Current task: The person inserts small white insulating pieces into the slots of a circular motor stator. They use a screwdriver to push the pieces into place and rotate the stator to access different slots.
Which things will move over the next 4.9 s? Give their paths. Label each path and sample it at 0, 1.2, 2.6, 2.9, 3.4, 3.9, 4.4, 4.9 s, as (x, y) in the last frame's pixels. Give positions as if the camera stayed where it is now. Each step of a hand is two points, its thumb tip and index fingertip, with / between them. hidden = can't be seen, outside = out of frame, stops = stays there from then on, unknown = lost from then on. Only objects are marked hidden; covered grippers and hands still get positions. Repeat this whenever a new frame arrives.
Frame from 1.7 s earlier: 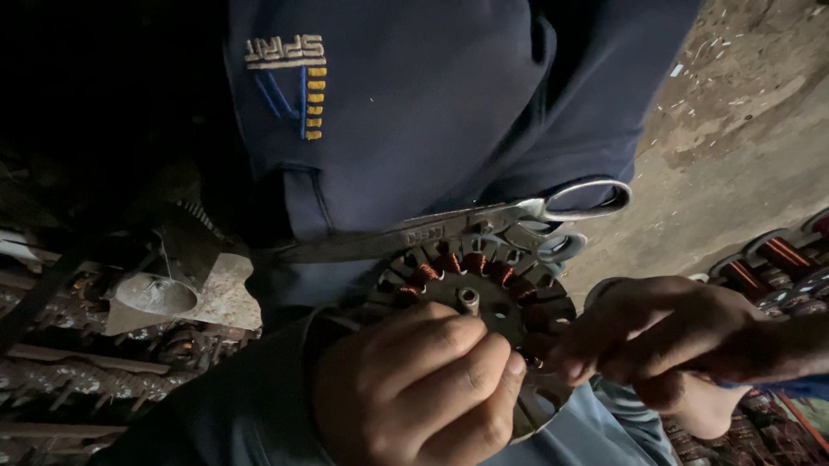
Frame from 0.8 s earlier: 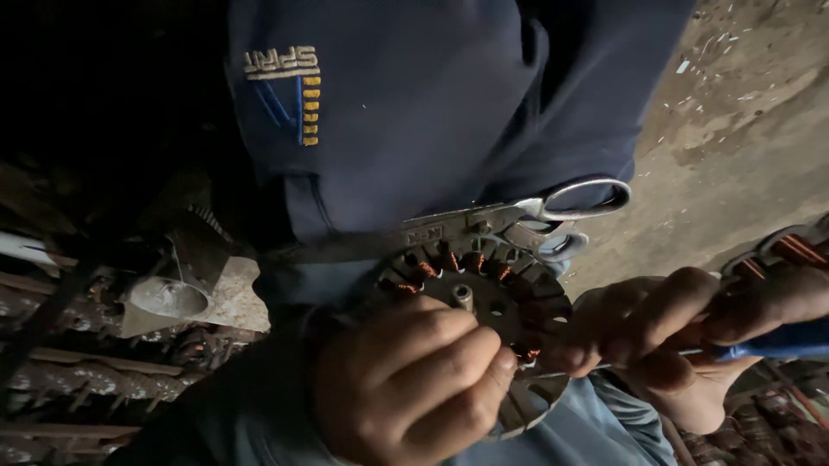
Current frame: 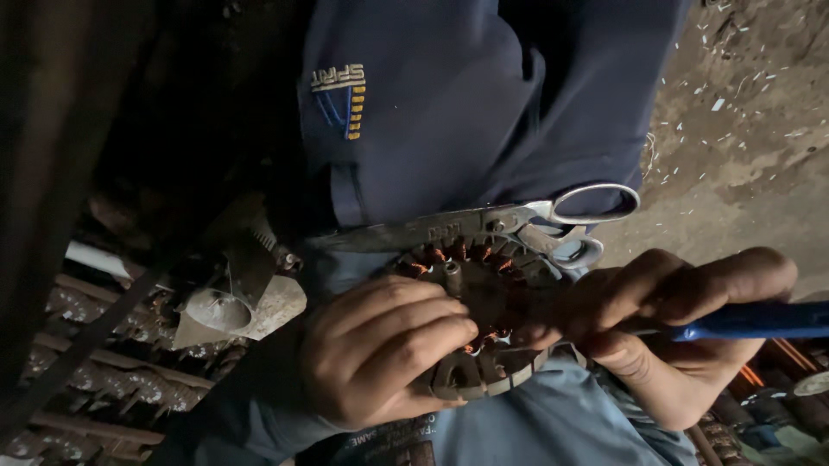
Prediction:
circular motor stator with copper windings: (471, 316) (458, 294) (463, 324) (463, 327) (470, 329) (472, 331) (478, 332) (482, 329)
blue-handled screwdriver: (674, 333) (731, 324) (739, 398) (775, 398) (735, 359) (695, 319) (698, 328) (692, 306)
left hand: (482, 397)/(462, 320) (459, 360)/(465, 307) (464, 379)/(485, 331) (478, 401)/(477, 342) (480, 384)/(493, 346) (496, 398)/(497, 349) (519, 455)/(491, 354) (525, 452)/(496, 351)
right hand: (613, 343)/(685, 299) (677, 325)/(734, 297) (671, 370)/(687, 363) (736, 410)/(761, 378) (663, 363)/(612, 360) (652, 319)/(733, 253) (652, 319)/(685, 287) (675, 329)/(742, 268)

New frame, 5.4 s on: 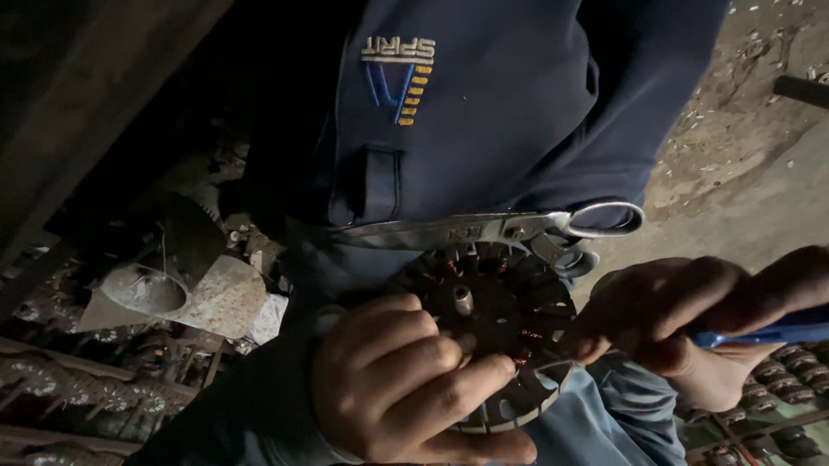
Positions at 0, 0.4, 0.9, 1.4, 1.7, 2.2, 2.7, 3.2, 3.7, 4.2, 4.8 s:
circular motor stator with copper windings: (482, 337) (471, 337) (472, 338) (471, 338) (470, 338) (476, 343) (474, 339) (463, 332) (417, 295) (432, 288) (434, 290)
blue-handled screwdriver: (693, 340) (682, 344) (686, 360) (674, 345) (666, 324) (632, 285) (631, 277) (618, 248) (563, 222) (616, 360) (567, 335)
left hand: outside/(499, 362) outside/(489, 362) outside/(487, 363) (509, 463)/(484, 361) outside/(483, 360) outside/(486, 367) (509, 459)/(513, 405) (487, 441)/(489, 312) (439, 320)/(428, 274) (459, 329)/(439, 271) (444, 321)/(444, 286)
right hand: (648, 345)/(646, 321) (646, 353)/(635, 325) (682, 347)/(645, 332) (638, 354)/(717, 310) (636, 336)/(679, 263) (618, 305)/(646, 240) (610, 290)/(648, 239) (620, 266)/(619, 232) (561, 232)/(573, 209) (587, 358)/(661, 330) (518, 327)/(598, 312)

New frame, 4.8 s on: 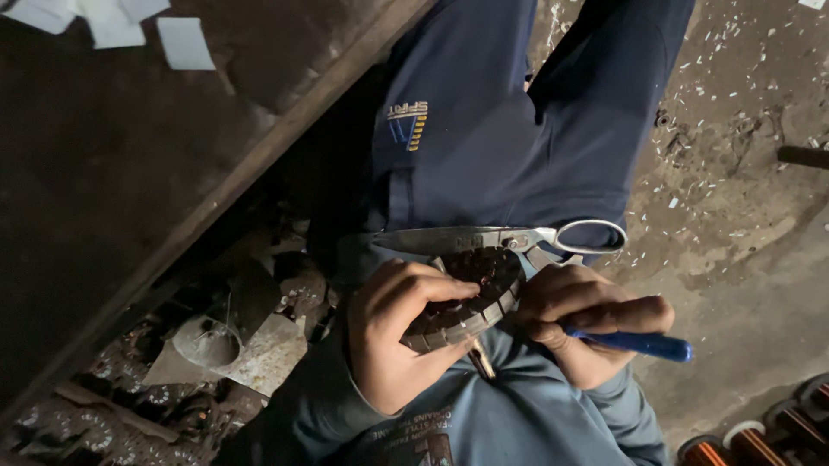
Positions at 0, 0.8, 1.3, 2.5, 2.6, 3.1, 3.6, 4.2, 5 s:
circular motor stator with copper windings: (460, 299) (475, 297) (480, 302) (474, 303) (471, 303) (462, 296) (454, 278) (318, 211) (36, 47)
blue-handled screwdriver: (579, 334) (637, 400) (610, 413) (651, 378) (649, 352) (564, 377) (759, 238) outside hidden
left hand: (470, 331)/(466, 290) (490, 334)/(486, 283) (488, 332)/(491, 288) (485, 343)/(480, 296) (486, 336)/(477, 291) (460, 325)/(466, 278) (476, 297)/(454, 260) (354, 232)/(269, 177) (118, 52)/outside
right hand: (534, 330)/(603, 311) (565, 378)/(621, 365) (578, 420)/(580, 367) (615, 358)/(705, 364) (621, 331)/(745, 337) (512, 350)/(604, 349) (711, 229)/(827, 197) outside (448, 65)/outside

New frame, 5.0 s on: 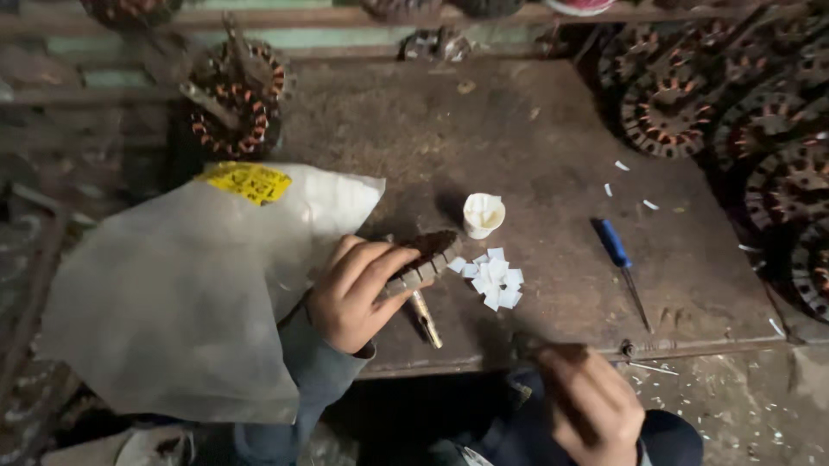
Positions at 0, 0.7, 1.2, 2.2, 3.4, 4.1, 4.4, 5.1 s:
circular motor stator with copper windings: (405, 265) (427, 284) (438, 281) (427, 283) (434, 276) (445, 276) (442, 279) (454, 278)
blue-handled screwdriver: (624, 268) (624, 268) (624, 268) (624, 268) (601, 358) (550, 316) (552, 306) (578, 396)
left hand: (418, 282)/(411, 248) (440, 320)/(432, 274) (441, 320)/(440, 266) (434, 323)/(432, 268) (450, 302)/(445, 256) (455, 315)/(457, 259) (449, 315)/(451, 264) (459, 313)/(463, 263)
right hand: (543, 388)/(546, 343) (490, 313)/(498, 306) (485, 331)/(504, 329) (541, 424)/(560, 393) (579, 348)/(635, 327) (527, 303)/(577, 301) (533, 302)/(571, 298) (563, 364)/(579, 365)

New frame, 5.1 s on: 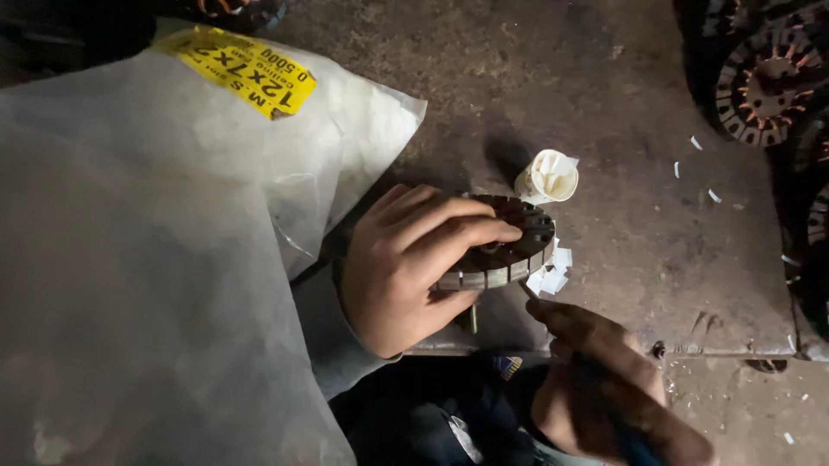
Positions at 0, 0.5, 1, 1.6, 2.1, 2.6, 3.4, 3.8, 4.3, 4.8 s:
circular motor stator with copper windings: (484, 242) (476, 243) (461, 247) (435, 252) (443, 254) (454, 255) (463, 253) (468, 250) (467, 247) (450, 246)
blue-handled screwdriver: (591, 386) (607, 375) (657, 237) (628, 237) stops
left hand: (479, 280)/(505, 230) (475, 282)/(501, 228) (465, 283)/(474, 236) (443, 294)/(442, 246) (449, 294)/(456, 248) (454, 300)/(471, 248) (460, 294)/(481, 241) (464, 296)/(488, 239) (463, 288)/(488, 236) (462, 299)/(463, 237)
right hand: (568, 343)/(587, 348) (579, 346)/(642, 372) (632, 235)/(666, 217) outside (520, 310)/(551, 305) (495, 312)/(515, 298) (490, 299)/(499, 299) (512, 312)/(507, 293) (471, 303)/(487, 287) (477, 309)/(479, 277)

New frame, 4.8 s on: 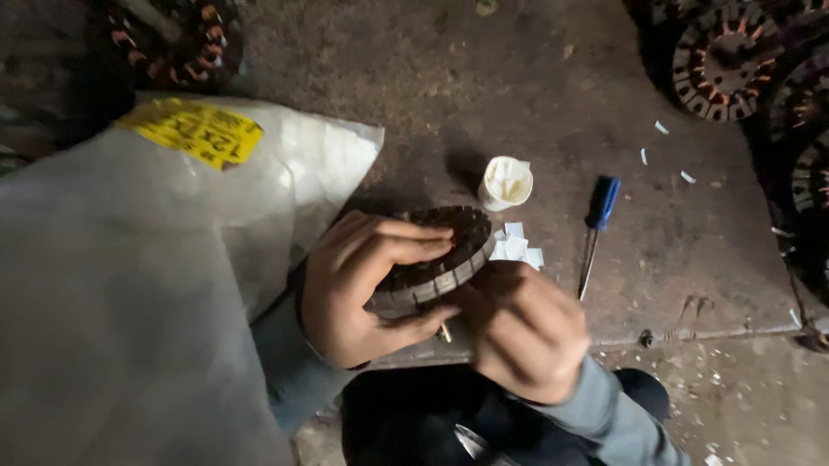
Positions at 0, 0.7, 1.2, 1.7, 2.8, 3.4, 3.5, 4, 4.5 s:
circular motor stator with copper windings: (427, 259) (433, 292) (441, 280) (423, 250) (419, 229) (420, 226) (423, 224) (415, 225) (423, 216)
left hand: (447, 309)/(437, 249) (454, 334)/(440, 278) (434, 324)/(441, 266) (425, 273)/(436, 228) (423, 247)/(424, 206) (415, 247)/(417, 209) (419, 246)/(422, 209) (416, 245)/(412, 210) (419, 234)/(417, 197)
right hand: (465, 317)/(460, 286) (454, 341)/(467, 269) (476, 323)/(500, 307) (462, 264)/(476, 255) (465, 258)/(452, 256) (463, 234)/(449, 246) (469, 232)/(451, 240) (446, 243)/(438, 240) (442, 236)/(455, 218)

